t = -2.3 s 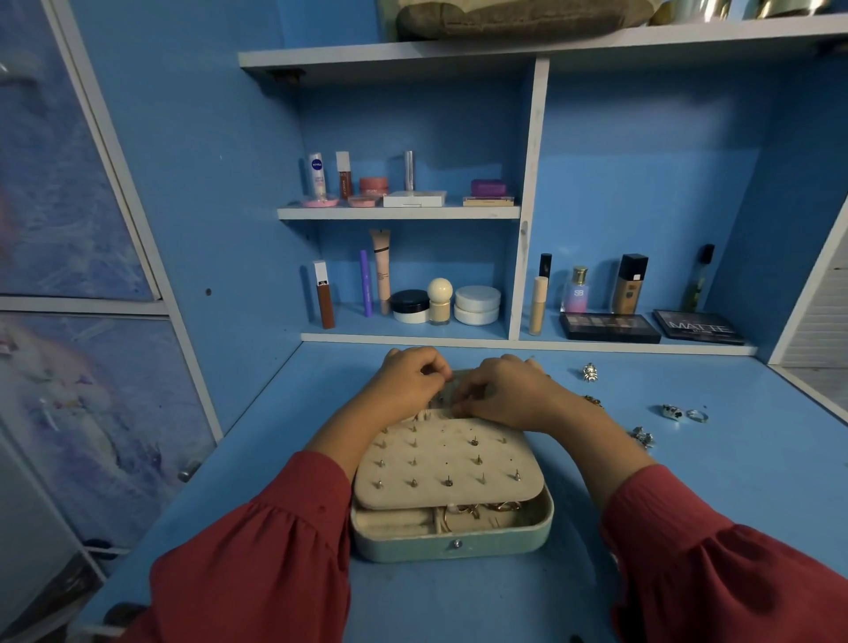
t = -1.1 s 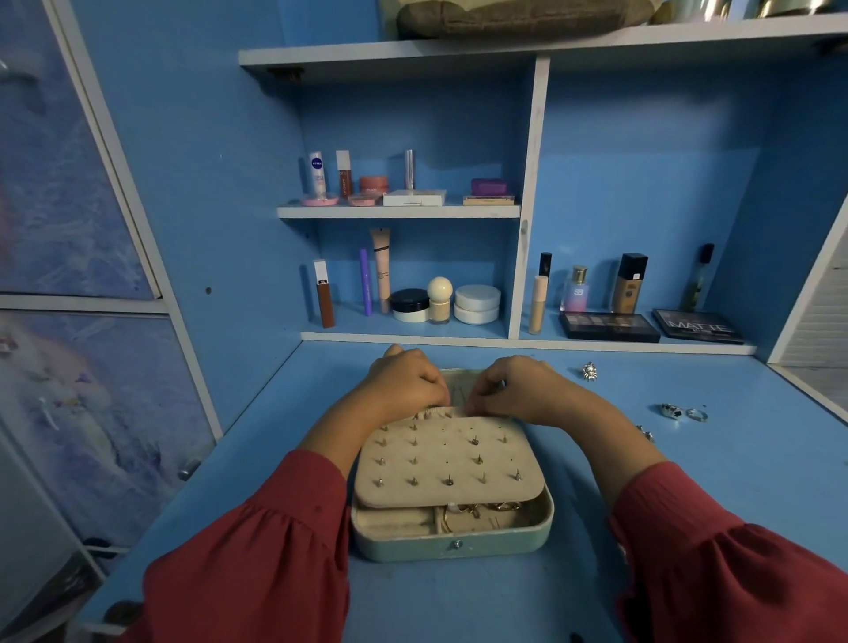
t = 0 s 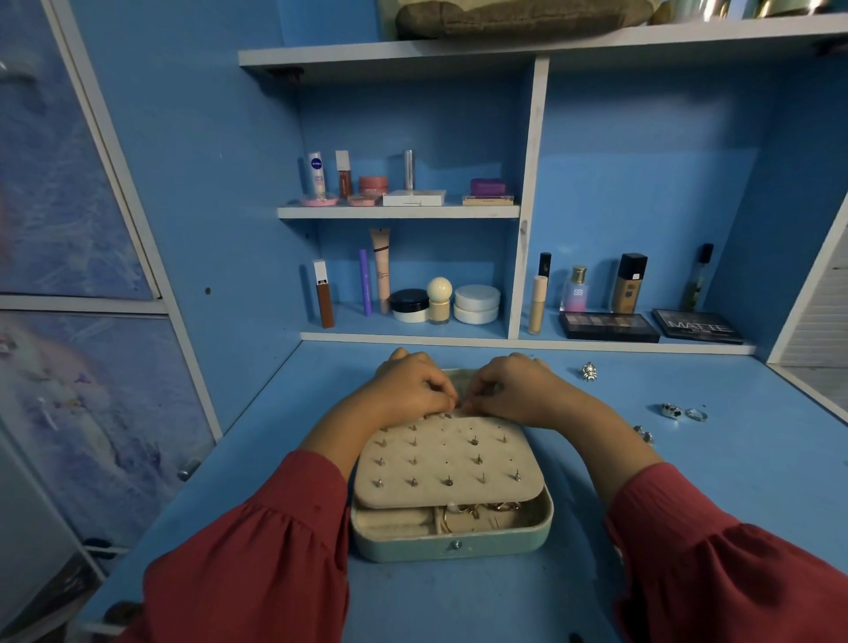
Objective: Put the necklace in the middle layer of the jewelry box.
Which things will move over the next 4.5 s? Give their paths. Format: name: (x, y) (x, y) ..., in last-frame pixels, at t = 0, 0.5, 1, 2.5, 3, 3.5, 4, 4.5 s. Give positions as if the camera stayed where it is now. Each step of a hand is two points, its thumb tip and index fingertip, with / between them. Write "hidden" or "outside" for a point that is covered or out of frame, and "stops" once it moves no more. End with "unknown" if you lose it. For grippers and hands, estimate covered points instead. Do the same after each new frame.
thin silver chain necklace: hidden (534, 376) (531, 374) (498, 376) (462, 361) (456, 339) (441, 323) (432, 337)
left hand: (452, 400)/(462, 401) (438, 364)/(452, 361) (438, 367)/(452, 363) (452, 363)/(457, 347) (451, 356)/(451, 351) (396, 314)/(400, 313) (361, 308)/(362, 306) (342, 310)/(344, 307)
right hand: (458, 399)/(465, 398) (545, 345)/(534, 353) (534, 365)/(537, 362) (475, 353)/(487, 342) (461, 367)/(463, 352) (504, 335)/(496, 335) (518, 319)/(511, 323) (522, 334)/(520, 341)

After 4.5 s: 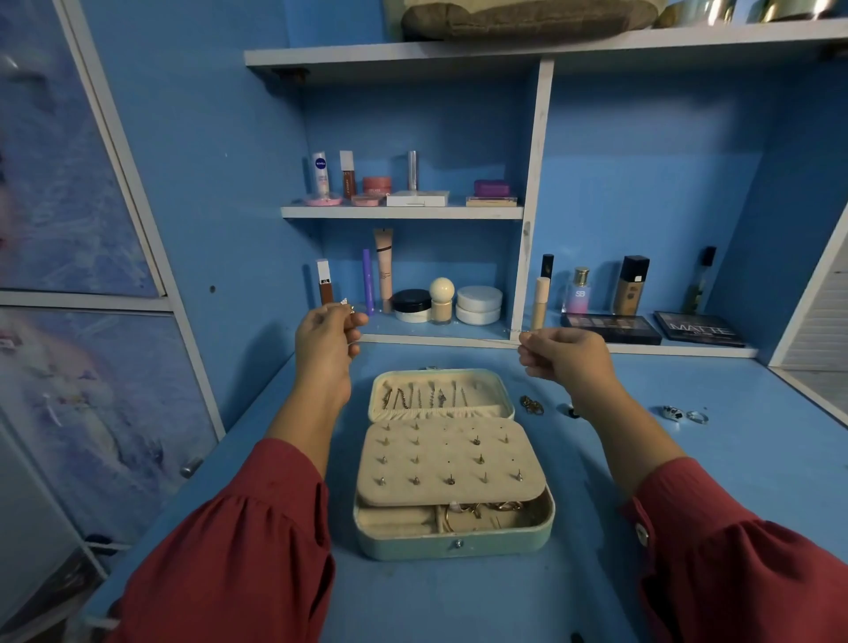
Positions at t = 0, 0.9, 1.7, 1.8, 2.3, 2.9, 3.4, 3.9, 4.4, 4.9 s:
thin silver chain necklace: (435, 337) (487, 356) (491, 366) (491, 368) (489, 368) (495, 368) (486, 377) (482, 382) (487, 389) hidden
left hand: (345, 309)/(348, 306) (473, 383)/(484, 383) (466, 391)/(489, 385) (464, 394)/(488, 381) (477, 387)/(486, 371) (491, 382)/(491, 369) (470, 363)/(473, 364) (467, 360)/(477, 364) (468, 378)/(472, 372) (486, 401)/(483, 389)
right hand: (524, 335)/(522, 342) (503, 317)/(493, 315) (499, 328)/(494, 327) (500, 327)/(495, 327) (497, 326)/(493, 326) (485, 340)/(485, 342) (495, 364)/(499, 359) (489, 372)/(484, 379) (497, 375)/(493, 381) (486, 396)/(485, 398)

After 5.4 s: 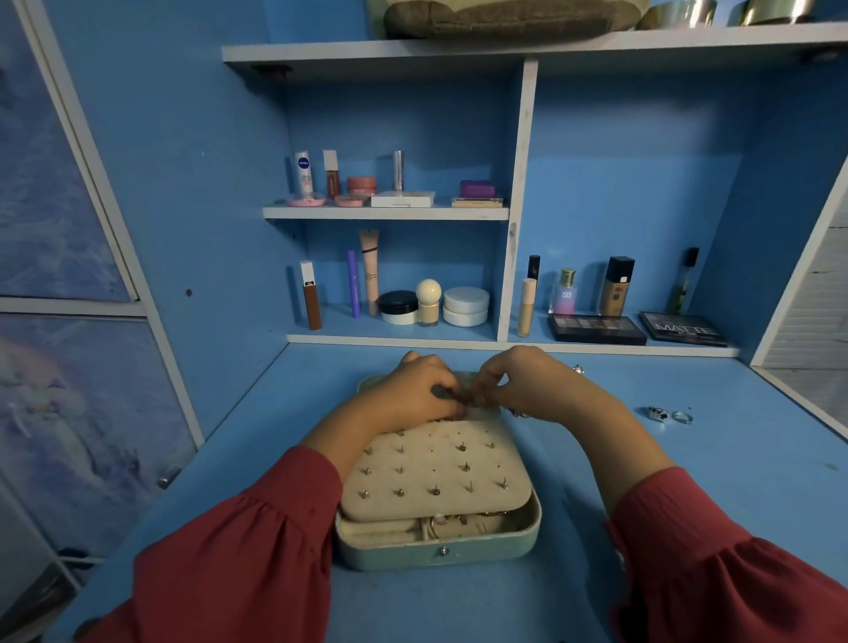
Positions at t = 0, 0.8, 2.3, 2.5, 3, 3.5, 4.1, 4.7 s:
left hand: (465, 407)/(468, 398) (463, 389)/(459, 397) (444, 396)/(445, 406) (448, 397)/(447, 405) (439, 402)/(455, 402) (438, 400)/(455, 398) (448, 407)/(449, 413) (444, 400)/(444, 407)
right hand: (480, 394)/(469, 397) (478, 394)/(472, 399) (441, 404)/(481, 413) (443, 401)/(478, 411) (481, 394)/(474, 395) (483, 371)/(488, 389) (468, 405)/(470, 400) (461, 397)/(470, 393)

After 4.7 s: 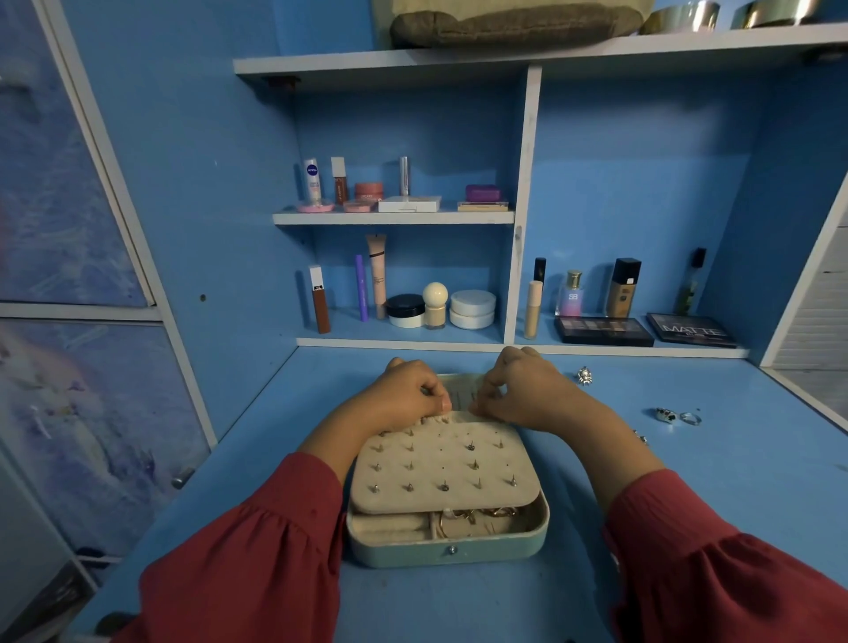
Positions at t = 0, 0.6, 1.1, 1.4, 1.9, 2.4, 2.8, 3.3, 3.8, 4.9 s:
gold chain necklace: (525, 410) (525, 410) (521, 406) (519, 395) (480, 369) (459, 367) (430, 340) (451, 356) (421, 364) (438, 366)
left hand: (451, 402)/(452, 409) (439, 361)/(444, 364) (439, 365)/(444, 369) (438, 363)/(442, 366) (455, 369)/(462, 351) (450, 356)/(453, 354) (406, 330)/(407, 329) (447, 362)/(448, 359) (420, 332)/(429, 335) (410, 332)/(417, 334)
right hand: (468, 398)/(477, 395) (510, 359)/(505, 365) (518, 398)/(527, 409) (520, 364)/(525, 381) (482, 342)/(475, 358) (455, 372)/(450, 361) (471, 355)/(467, 361) (467, 333)/(461, 341) (463, 342)/(452, 352) (468, 335)/(466, 342)

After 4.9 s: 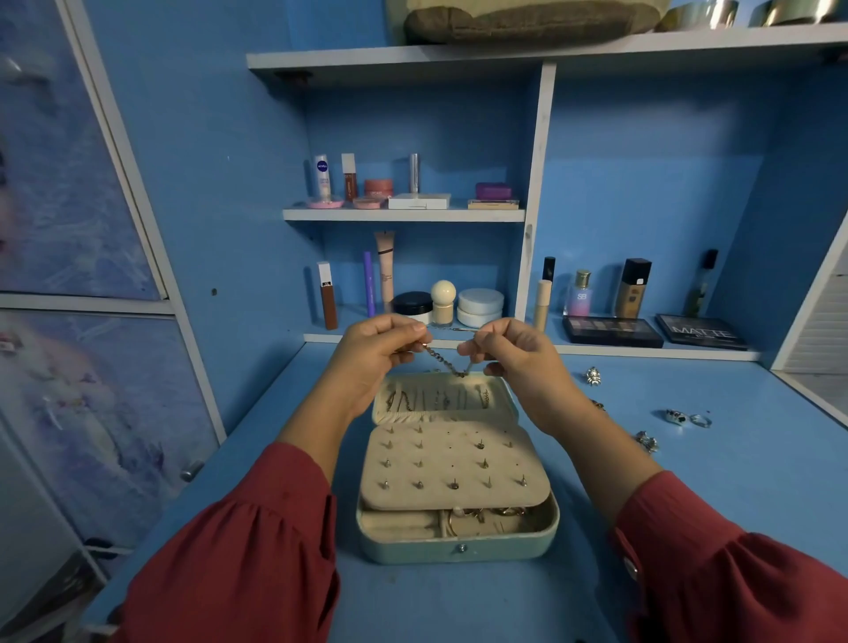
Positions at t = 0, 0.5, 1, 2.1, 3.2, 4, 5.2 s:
gold chain necklace: (448, 363) (426, 374) (428, 381) (429, 389) (428, 393) (428, 397) (428, 400)
left hand: (419, 329)/(427, 331) (429, 352)/(429, 349) (412, 366)/(418, 370) (406, 367)/(421, 368) (404, 367)/(414, 373) (412, 379)/(423, 378) (417, 396)/(427, 396)
right hand: (478, 333)/(475, 340) (466, 349)/(464, 356) (454, 383)/(442, 385) (451, 391)/(439, 398) (450, 394)/(436, 399) (452, 394)/(436, 390) (444, 396)/(442, 399)

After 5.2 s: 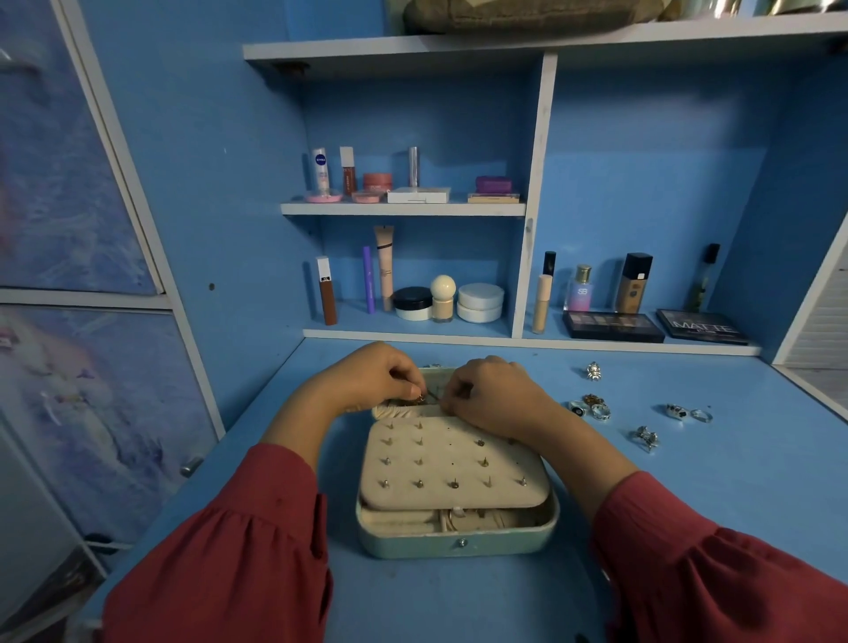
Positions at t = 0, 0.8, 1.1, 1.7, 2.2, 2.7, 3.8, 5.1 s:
mint green jewelry box: (457, 468) (457, 468) (457, 468) (457, 468) (457, 468) (457, 468) (457, 468) (478, 449)
left hand: (417, 391)/(427, 391) (447, 357)/(430, 406) (439, 354)/(429, 394) (439, 351)/(437, 381) (420, 384)/(420, 391) (417, 391)/(434, 382) (419, 386)/(435, 393) (462, 378)/(452, 392)
right hand: (444, 391)/(442, 394) (450, 374)/(448, 381) (450, 376)/(448, 382) (451, 377)/(446, 385) (432, 398)/(434, 397) (426, 400)/(430, 386) (449, 384)/(428, 389) (462, 378)/(487, 396)

